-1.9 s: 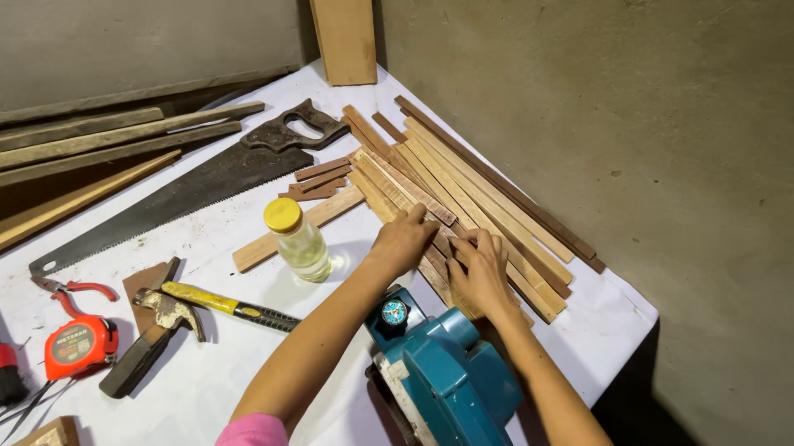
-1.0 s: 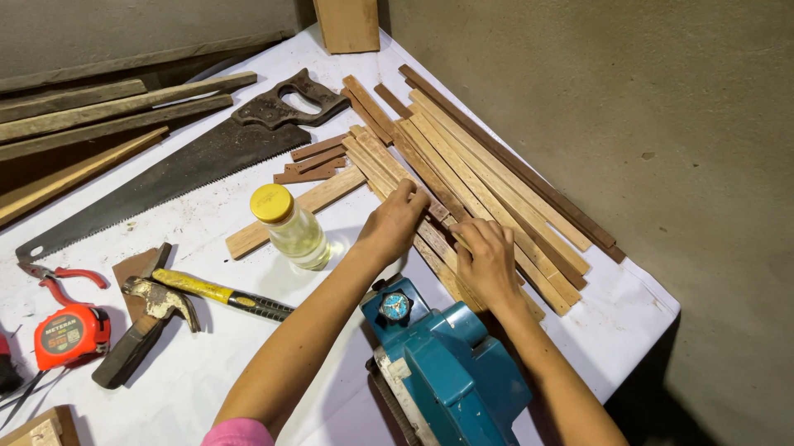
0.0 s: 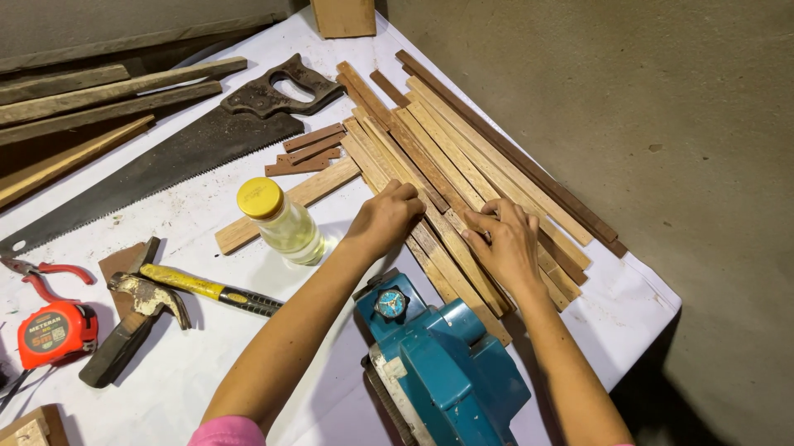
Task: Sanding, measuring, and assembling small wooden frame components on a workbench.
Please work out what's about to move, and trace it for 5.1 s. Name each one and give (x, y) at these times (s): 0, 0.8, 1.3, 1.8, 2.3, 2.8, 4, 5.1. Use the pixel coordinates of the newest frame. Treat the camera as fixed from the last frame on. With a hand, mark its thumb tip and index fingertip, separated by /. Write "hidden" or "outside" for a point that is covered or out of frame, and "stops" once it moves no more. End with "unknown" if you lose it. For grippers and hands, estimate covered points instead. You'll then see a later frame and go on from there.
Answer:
long light wooden strip: (417, 152) (417, 154) (417, 153) (404, 150) (381, 138) (299, 161) outside outside
left hand: (411, 214)/(419, 213) (408, 212)/(412, 213) (418, 200)/(436, 169) (417, 199)/(443, 173) (418, 199)/(438, 184) (387, 233)/(401, 214) outside outside
right hand: (466, 234)/(470, 216) (475, 213)/(482, 191) (474, 218)/(479, 189) (471, 222)/(466, 222) (472, 231)/(467, 219) (460, 251)/(453, 231) outside outside

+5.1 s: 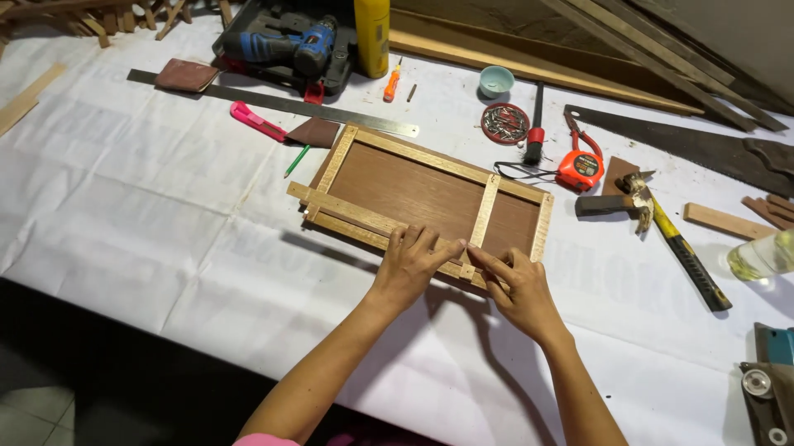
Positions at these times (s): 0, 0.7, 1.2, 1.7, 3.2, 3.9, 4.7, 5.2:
long light wooden strip: (397, 230) (288, 211) (188, 162) (182, 154) (181, 153) (181, 153) (193, 151) (184, 148)
folded reddish-brown sandpaper: (186, 76) (186, 76) (186, 76) (186, 76) (184, 72) (164, 112) (168, 142) (135, 131)
left hand: (433, 251)/(460, 243) (315, 230)/(344, 211) (203, 176)/(230, 159) (201, 163)/(216, 150) (178, 87)/(179, 81) (161, 137)/(144, 104) (175, 152)/(152, 129) (135, 139)/(131, 129)
right hand: (488, 279)/(470, 248) (375, 240)/(353, 218) (256, 187)/(233, 163) (235, 174)/(216, 150) (202, 97)/(185, 75) (163, 117)/(145, 104) (180, 152)/(172, 140) (176, 155)/(152, 137)

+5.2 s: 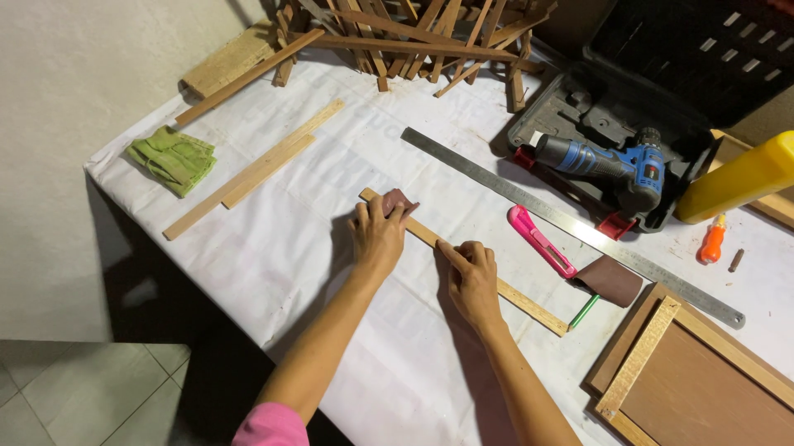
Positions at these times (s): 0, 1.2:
left hand: (405, 223)/(402, 208) (411, 231)/(412, 222)
right hand: (455, 268)/(440, 244) (442, 257)/(443, 249)

